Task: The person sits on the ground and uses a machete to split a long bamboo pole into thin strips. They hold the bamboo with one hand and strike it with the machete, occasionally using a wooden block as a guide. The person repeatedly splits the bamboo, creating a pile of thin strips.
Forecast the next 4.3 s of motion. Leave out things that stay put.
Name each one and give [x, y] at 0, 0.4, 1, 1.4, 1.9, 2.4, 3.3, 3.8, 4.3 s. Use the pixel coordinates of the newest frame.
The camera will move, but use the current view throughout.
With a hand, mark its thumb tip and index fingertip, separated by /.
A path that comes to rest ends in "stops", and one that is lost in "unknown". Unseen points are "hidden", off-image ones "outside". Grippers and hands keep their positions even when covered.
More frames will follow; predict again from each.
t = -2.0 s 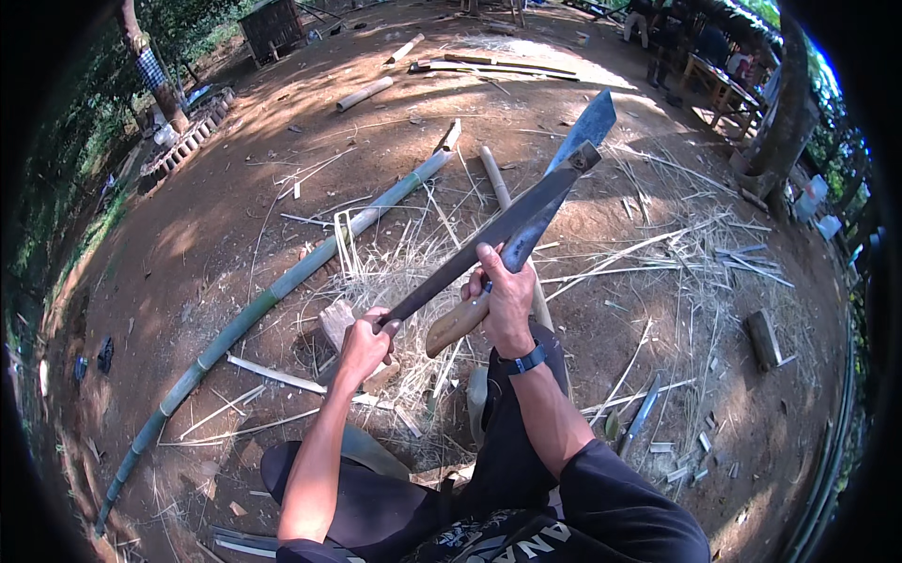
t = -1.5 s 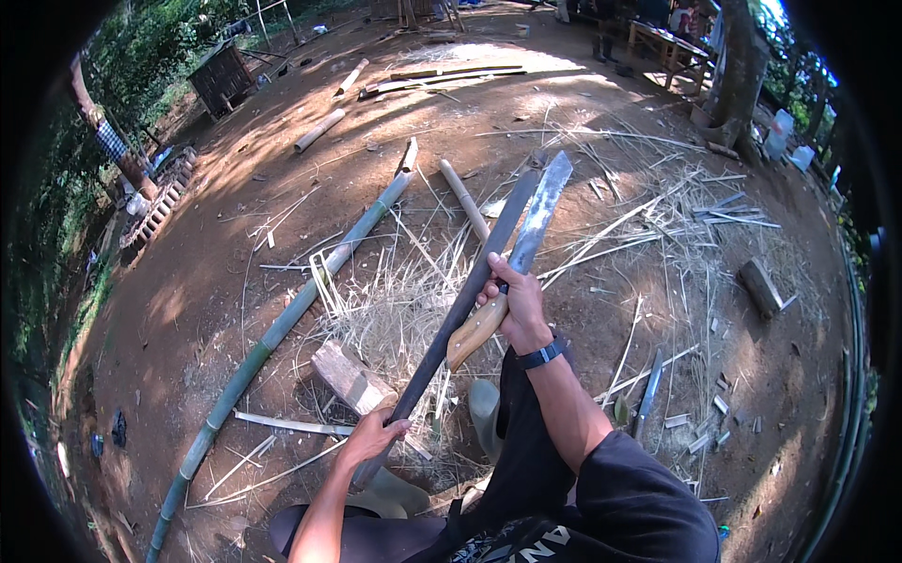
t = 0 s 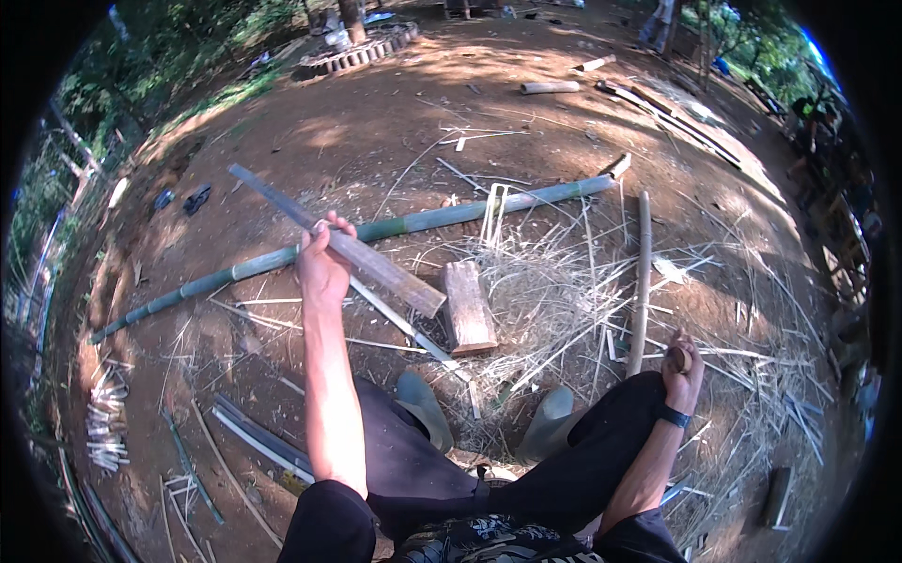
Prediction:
machete with wooden handle: [678, 358] [701, 346] [726, 327] [728, 329] [729, 335] [713, 350] [710, 379] [675, 329] [551, 316]
dark flat bamboo strip: [338, 242] [263, 240] [275, 450] [285, 449] [281, 446] [284, 444] [284, 444] hidden hidden
pale bamboo strip with brown back: [402, 325] [402, 325] [402, 325] [402, 325] [402, 325] [402, 325] [404, 338] [361, 236] [408, 233]
left hand: [325, 226]/[322, 218] [267, 240]/[266, 230] [295, 458]/[295, 455] [308, 460]/[303, 460] [316, 457]/[308, 456] [321, 449]/[309, 449] [407, 328]/[405, 330] [362, 230]/[359, 219] [410, 224]/[405, 212]
right hand: [688, 337]/[682, 331] [706, 339]/[702, 333] [721, 327]/[712, 321] [722, 320]/[714, 314] [721, 321]/[708, 318] [704, 322]/[689, 323] [711, 344]/[688, 339] [680, 323]/[664, 314] [546, 325]/[534, 320]

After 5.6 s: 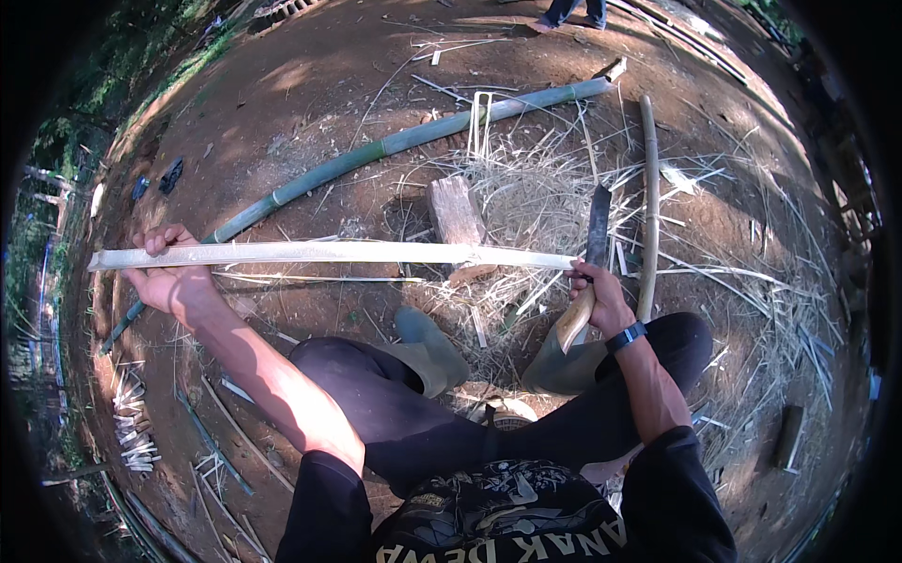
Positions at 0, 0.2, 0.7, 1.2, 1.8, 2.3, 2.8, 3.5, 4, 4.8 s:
machete with wooden handle: [592, 270] [584, 274] [574, 275] stops
pale bamboo strip with brown back: [345, 252] [319, 242] [283, 205] [283, 191] [284, 199] stops
left hand: [121, 270]/[139, 237] [110, 273]/[138, 248] [141, 207]/[173, 189] [147, 168]/[151, 157] [137, 190]/[145, 171] [127, 202]/[149, 177] [125, 205]/[155, 176] [127, 200]/[156, 178] [125, 207]/[154, 181] [125, 206]/[154, 186]
right hand: [577, 263]/[578, 262] [573, 268]/[572, 274] [564, 274]/[565, 278] stops

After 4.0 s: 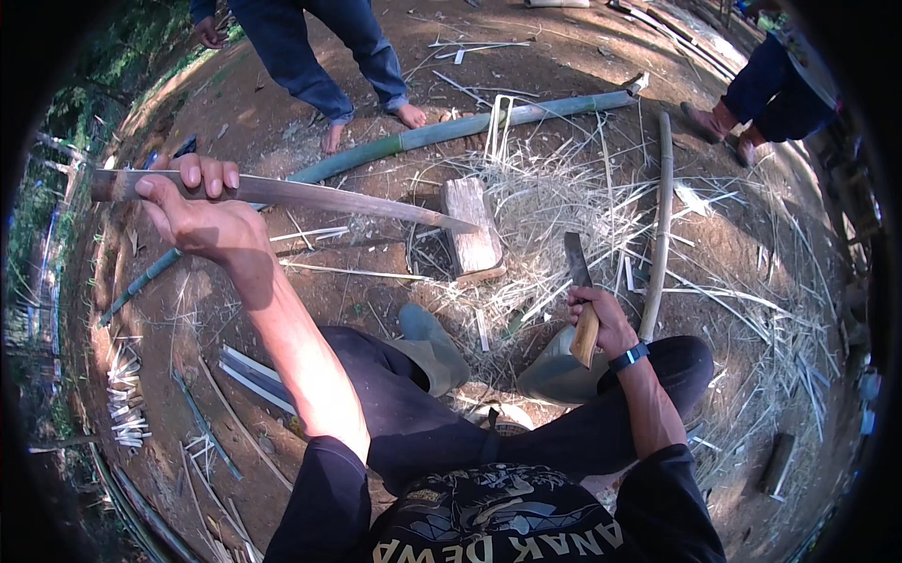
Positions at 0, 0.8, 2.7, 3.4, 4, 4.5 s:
machete with wooden handle: [584, 290] [583, 289] [582, 288] [583, 288] [583, 287] [516, 262]
right hand: [576, 289]/[575, 292] [577, 287]/[575, 291] [576, 288]/[575, 292] [577, 287]/[575, 291] [578, 287]/[576, 290] [514, 292]/[516, 291]

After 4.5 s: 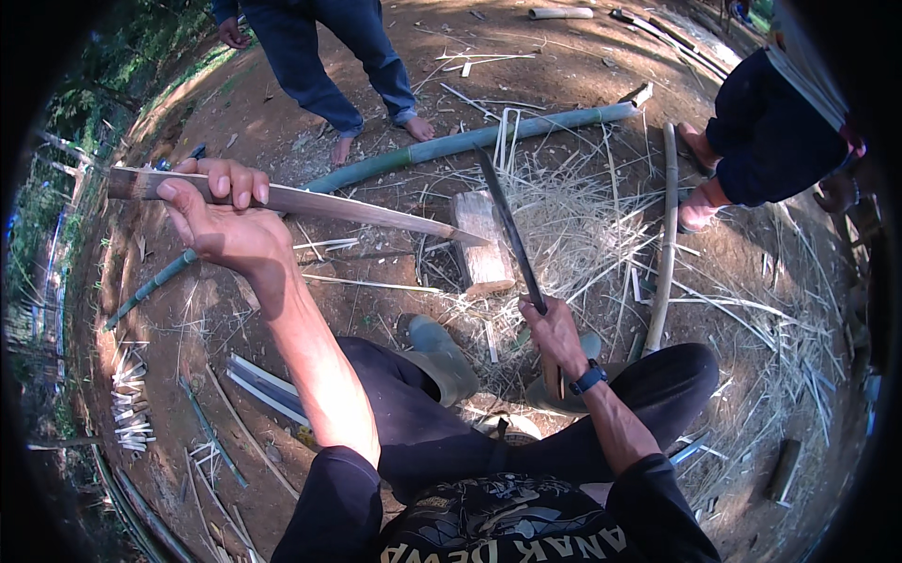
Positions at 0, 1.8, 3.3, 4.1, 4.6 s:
machete with wooden handle: [527, 274] [488, 272] [510, 291] [482, 271] [483, 273]
pale bamboo strip with brown back: [313, 203] [335, 197] [329, 206] [336, 207] [347, 201]
right hand: [525, 304]/[526, 303] [502, 303]/[506, 308] [511, 313]/[518, 322] [495, 301]/[500, 306] [496, 301]/[500, 308]

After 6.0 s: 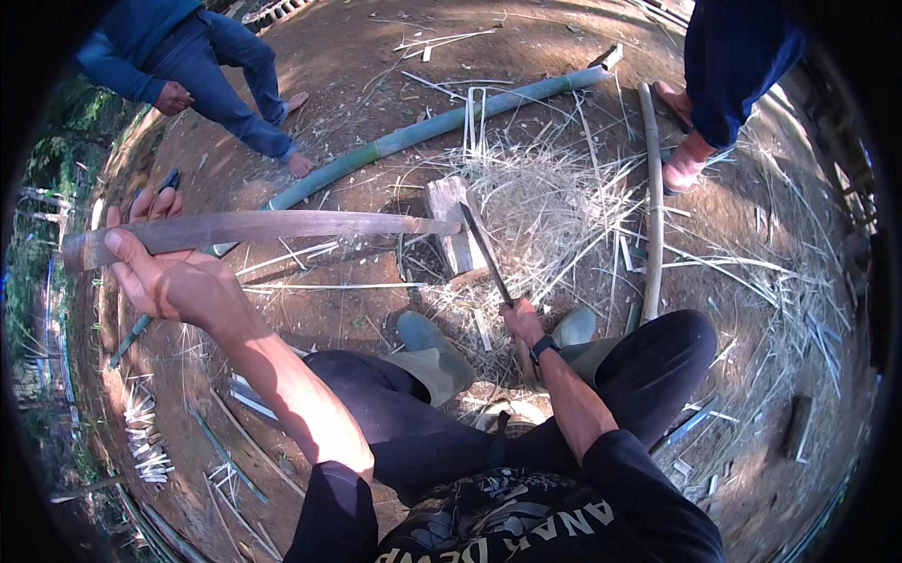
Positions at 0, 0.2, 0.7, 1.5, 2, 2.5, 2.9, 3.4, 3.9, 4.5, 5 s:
machete with wooden handle: [500, 284] [500, 284] [401, 250] [410, 251] [458, 259] [495, 270] [493, 270] [432, 245] [342, 265] [373, 257] [349, 268]
pale bamboo strip with brown back: [279, 224] [269, 217] [261, 230] [270, 226] [281, 223] [286, 224] [263, 225] [245, 248] [225, 258] [236, 270] [235, 269]
left hand: [100, 241]/[118, 204] [98, 267]/[123, 191] [99, 261]/[140, 228] [91, 268]/[142, 241] [99, 256]/[143, 232] [96, 260]/[133, 234] [99, 241]/[131, 214] [98, 250]/[110, 212] [76, 360]/[99, 220] [67, 367]/[99, 249] [69, 368]/[99, 257]
right hand: [500, 305]/[508, 319] [501, 306]/[508, 321] [441, 296]/[449, 296] [450, 292]/[456, 295] [478, 285]/[484, 293] [507, 296]/[512, 302] [494, 291]/[501, 304] [457, 295]/[465, 306] [401, 322]/[413, 318] [428, 312]/[432, 307] [416, 315]/[422, 314]

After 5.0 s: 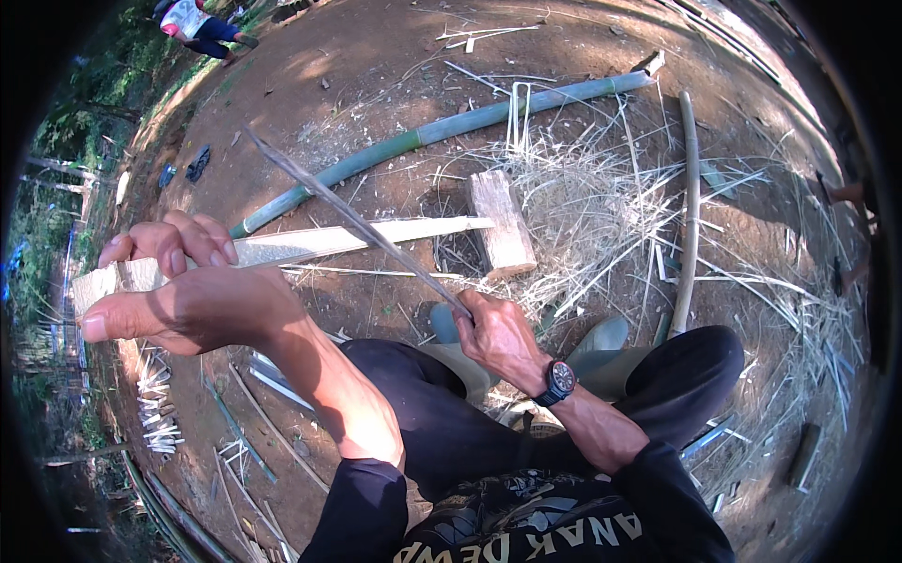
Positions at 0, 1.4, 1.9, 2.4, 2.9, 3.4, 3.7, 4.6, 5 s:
machete with wooden handle: [397, 255] [492, 250] [514, 263] [380, 261] [456, 243] [470, 248] [486, 248] [463, 245] [519, 248]
pale bamboo strip with brown back: [293, 246] [314, 232] [317, 236] [323, 237] [315, 242] [320, 236] [319, 234] [313, 242] [286, 231]
left hand: [87, 347]/[132, 222] [84, 314]/[135, 210] [84, 328]/[137, 209] [79, 373]/[139, 225] [80, 393]/[141, 230] [83, 368]/[141, 223] [80, 369]/[141, 223] [92, 393]/[144, 233] [99, 349]/[153, 219]
right hand: [463, 309]/[468, 308] [508, 285]/[515, 294] [529, 287]/[537, 293] [451, 314]/[455, 306] [496, 295]/[500, 295] [503, 295]/[508, 302] [511, 291]/[517, 296] [501, 297]/[504, 300] [535, 287]/[543, 295]

